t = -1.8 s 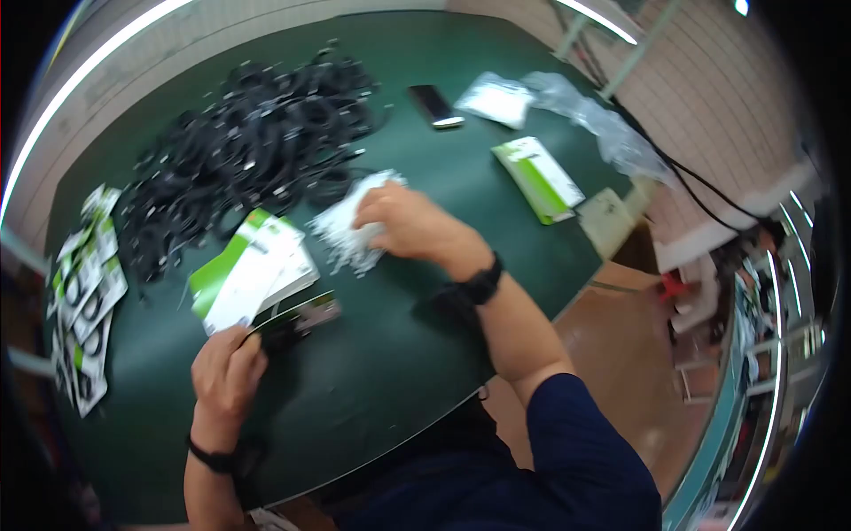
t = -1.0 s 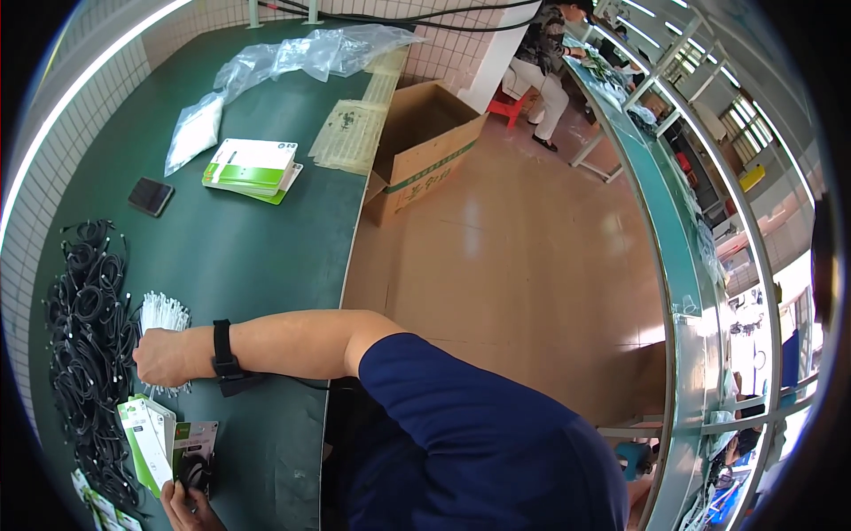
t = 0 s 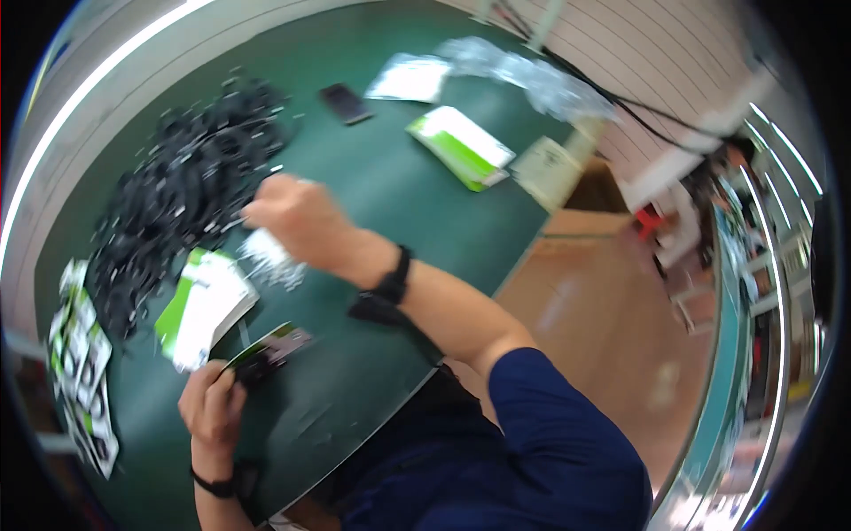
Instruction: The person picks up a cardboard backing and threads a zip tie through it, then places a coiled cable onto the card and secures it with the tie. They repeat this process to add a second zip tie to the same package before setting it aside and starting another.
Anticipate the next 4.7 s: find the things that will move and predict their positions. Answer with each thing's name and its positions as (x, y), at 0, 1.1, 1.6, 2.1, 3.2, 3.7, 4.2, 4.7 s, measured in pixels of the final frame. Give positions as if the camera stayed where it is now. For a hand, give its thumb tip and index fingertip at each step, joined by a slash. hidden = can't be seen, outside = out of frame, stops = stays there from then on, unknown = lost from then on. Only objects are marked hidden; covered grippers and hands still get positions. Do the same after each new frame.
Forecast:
green and white backing card: (269, 350) (282, 359) (279, 355) (279, 357) (281, 357) (282, 356) (280, 361) (253, 362)
coiled black cable: (257, 368) (273, 373) (270, 369) (271, 370) (272, 370) (271, 370) (272, 374) (248, 373)
white zip tie: hidden (259, 319) (254, 314) (252, 321) (258, 362) (276, 388) (277, 367) (218, 328)
left hand: (231, 380)/(228, 373) (260, 384)/(252, 378) (259, 378)/(248, 373) (254, 380)/(246, 376) (253, 381)/(248, 374) (249, 375)/(245, 377) (250, 375)/(247, 378) (231, 369)/(220, 360)
right hand: (260, 223)/(264, 224) (241, 303)/(250, 307) (240, 302)/(249, 305) (241, 318)/(251, 320) (241, 351)/(247, 349) (245, 348)/(252, 355) (250, 352)/(253, 353) (235, 307)/(228, 285)

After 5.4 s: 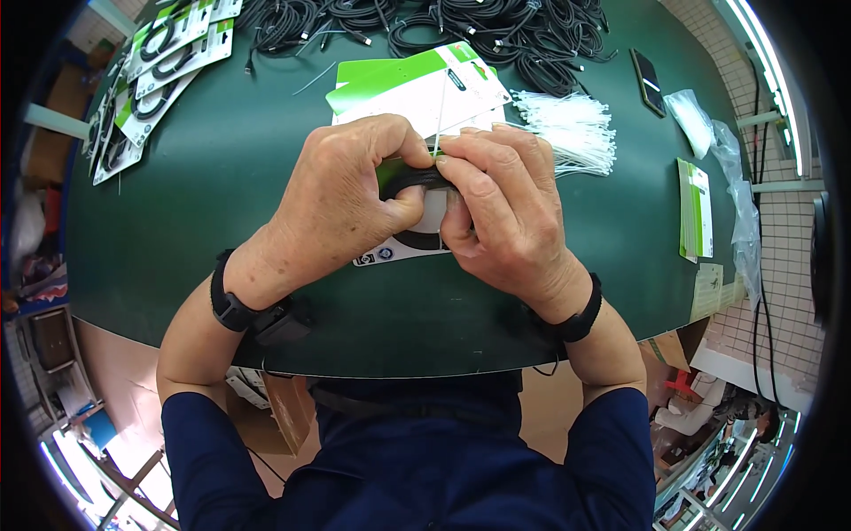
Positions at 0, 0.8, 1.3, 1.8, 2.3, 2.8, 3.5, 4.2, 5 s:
green and white backing card: (432, 215) (445, 242) (449, 246) (448, 246) (450, 248) (445, 244) (447, 228) stops
coiled black cable: (425, 208) (440, 238) (442, 242) (441, 245) (443, 247) (438, 241) (441, 227) stops
white zip tie: (439, 130) (457, 155) (448, 183) (442, 186) (450, 178) (445, 195) (465, 190) (460, 201) (465, 202)
left hand: (401, 186)/(411, 162) (417, 215)/(414, 194) (423, 218)/(421, 196) (421, 220)/(422, 200) (425, 224)/(428, 204) (425, 218)/(427, 196) (423, 202)/(444, 178) (418, 206)/(441, 181) (424, 211)/(443, 184)
right hand: (475, 188)/(450, 165) (450, 177)/(449, 137) (448, 177)/(454, 170) (449, 174)/(453, 169) (452, 164)/(455, 157) (458, 223)/(438, 203) (475, 224)/(460, 214) (473, 250)/(458, 238) (462, 228)/(456, 230)

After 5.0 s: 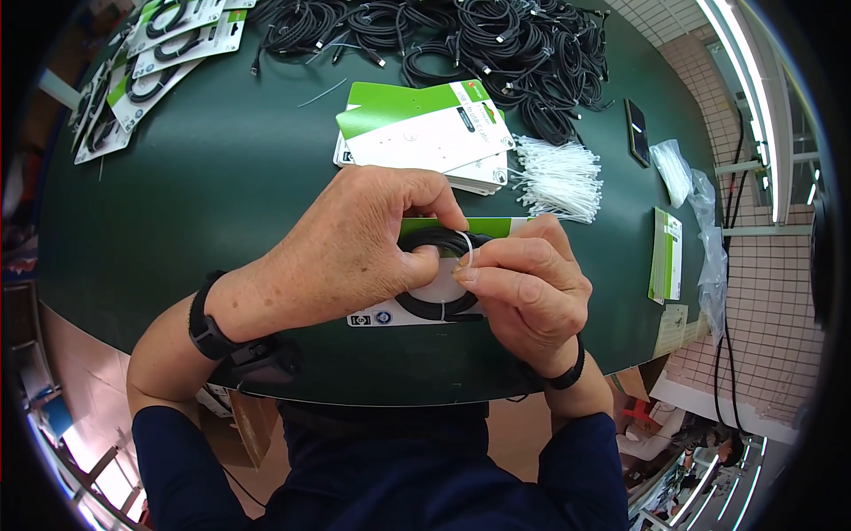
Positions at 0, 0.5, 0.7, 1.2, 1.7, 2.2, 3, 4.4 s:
green and white backing card: (445, 273) (441, 279) (460, 263) (477, 274) (479, 295) (457, 269) (464, 291) (479, 207)
coiled black cable: (439, 273) (435, 276) (436, 266) (448, 280) (451, 295) (448, 289) (443, 279) (438, 224)
white zip tie: (469, 248) (452, 250) (442, 233) (450, 245) (452, 261) (461, 249) (474, 232) (412, 199)
left hand: (428, 252)/(449, 228) (424, 250)/(443, 234) (406, 239)/(432, 221) (413, 246)/(446, 230) (430, 273)/(474, 245) (430, 310)/(456, 299) (426, 278)/(484, 256) (418, 214)/(454, 164)
right hand: (461, 271)/(462, 277) (467, 275)/(457, 272) (561, 223)/(587, 209) (520, 259)/(460, 237) (470, 225)/(485, 221) (466, 220)/(467, 219) (477, 229)/(471, 234) (559, 177)/(546, 166)

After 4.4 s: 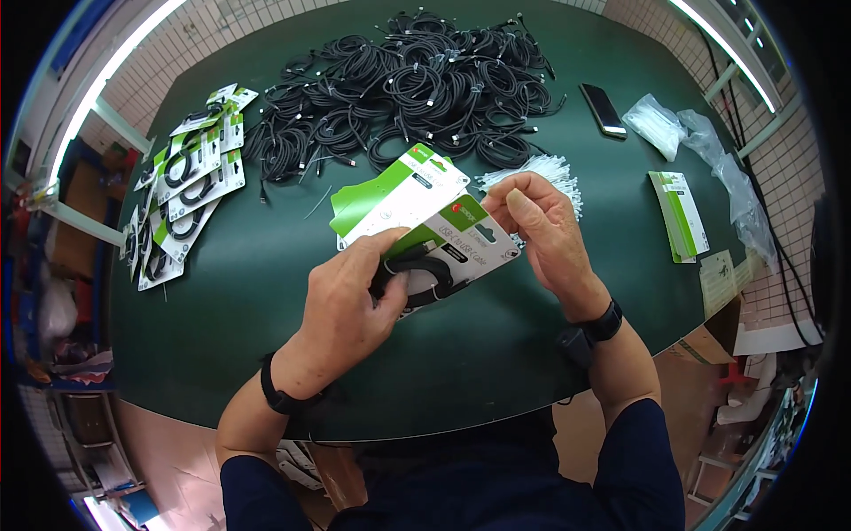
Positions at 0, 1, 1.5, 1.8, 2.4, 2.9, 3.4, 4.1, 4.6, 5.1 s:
green and white backing card: (441, 255) (429, 224) (416, 255) (430, 276) (432, 279) (426, 274) (421, 264) (419, 261) (417, 257) (404, 258)
coiled black cable: (414, 279) (417, 224) (422, 261) (433, 280) (434, 286) (430, 283) (427, 270) (424, 269) (422, 270) (414, 275)
white zip tie: (388, 267) (431, 191) (454, 257) (456, 263) (459, 276) (462, 286) (459, 271) (458, 270) (454, 269) hidden
left hand: (399, 276)/(407, 232) (397, 253)/(381, 215) (398, 249)/(394, 225) (417, 266)/(412, 243) (418, 271)/(415, 246) (411, 269)/(411, 246) (406, 256)/(404, 233) (407, 263)/(411, 236) (403, 264)/(404, 236) (402, 293)/(396, 255)
right hand: (502, 202)/(491, 197) (480, 223)/(481, 201) (455, 256)/(445, 216) (449, 267)/(444, 239) (445, 270)/(442, 242) (485, 220)/(483, 209) (530, 206)/(530, 200) (525, 196)/(526, 197) (531, 195)/(531, 196) (530, 191)/(522, 194)

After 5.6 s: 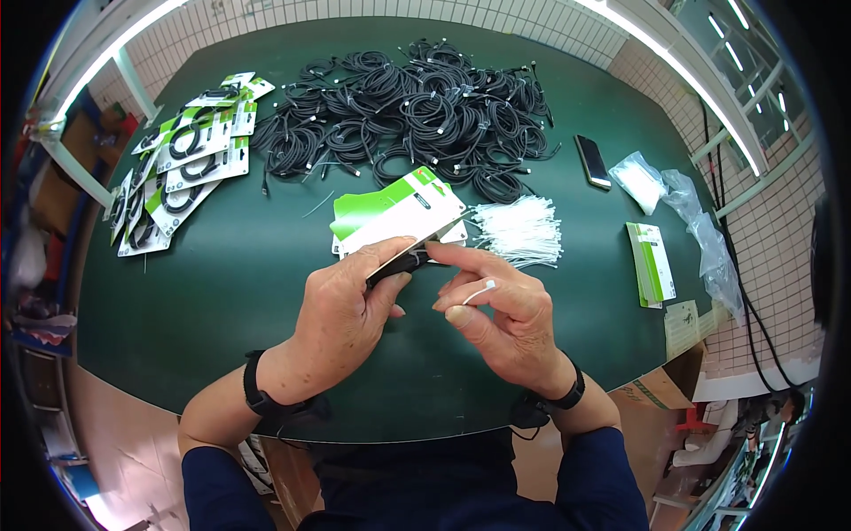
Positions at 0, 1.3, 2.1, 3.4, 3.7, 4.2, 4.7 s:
green and white backing card: (414, 248) (440, 296) (403, 249) (400, 269) (404, 318) (426, 304) (416, 305)
coiled black cable: (398, 267) hidden hidden hidden hidden (424, 319) (415, 307)
white zip tie: (476, 293) (536, 227) (532, 273) (484, 333) (497, 350) (442, 223) (437, 250)
left hand: (402, 277)/(408, 237) (415, 322)/(423, 283) (412, 288)/(392, 271) (414, 314)/(416, 302) (419, 359)/(420, 352) (413, 286)/(420, 278) (391, 254)/(408, 243)
right hand: (445, 312)/(440, 304) (512, 229)/(515, 223) (490, 258)/(496, 251) (446, 317)/(450, 308) (455, 359)/(457, 345) (480, 272)/(488, 255) (436, 297)/(419, 293)

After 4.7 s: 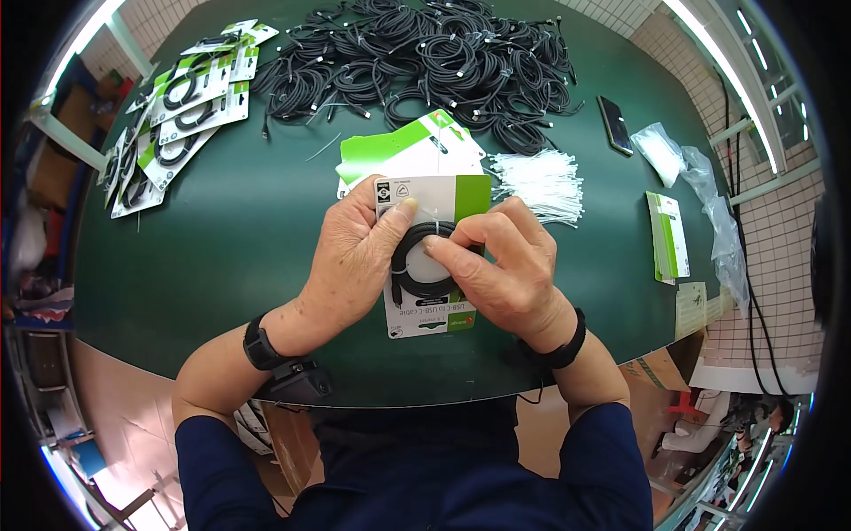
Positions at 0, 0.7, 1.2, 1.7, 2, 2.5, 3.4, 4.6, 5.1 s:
green and white backing card: (431, 258) (437, 246) (416, 222) (399, 214) (400, 208) (426, 240) hidden (436, 256) hidden
coiled black cable: (429, 260) (439, 248) (420, 222) (403, 209) (404, 209) (428, 243) hidden (434, 259) hidden
white zip tie: hidden hidden (454, 228) (443, 217) (438, 217) hidden hidden hidden hidden
white zip tie: (459, 197) (448, 236) (434, 241) (432, 247) (452, 226) (450, 294) (435, 308) (478, 211) (453, 247)
left hand: (406, 199)/(424, 188) (429, 225)/(435, 194) (403, 192)/(408, 163) (384, 172)/(396, 143) (391, 180)/(396, 145) (417, 224)/(424, 186) unknown
right hand: (453, 250)/(436, 244) (461, 248)/(465, 236) (446, 284)/(458, 291) (447, 263)/(461, 269) (468, 251)/(493, 254) (435, 286)/(452, 276) (437, 281)/(433, 272) (467, 257)/(457, 242) (465, 258)/(463, 252)

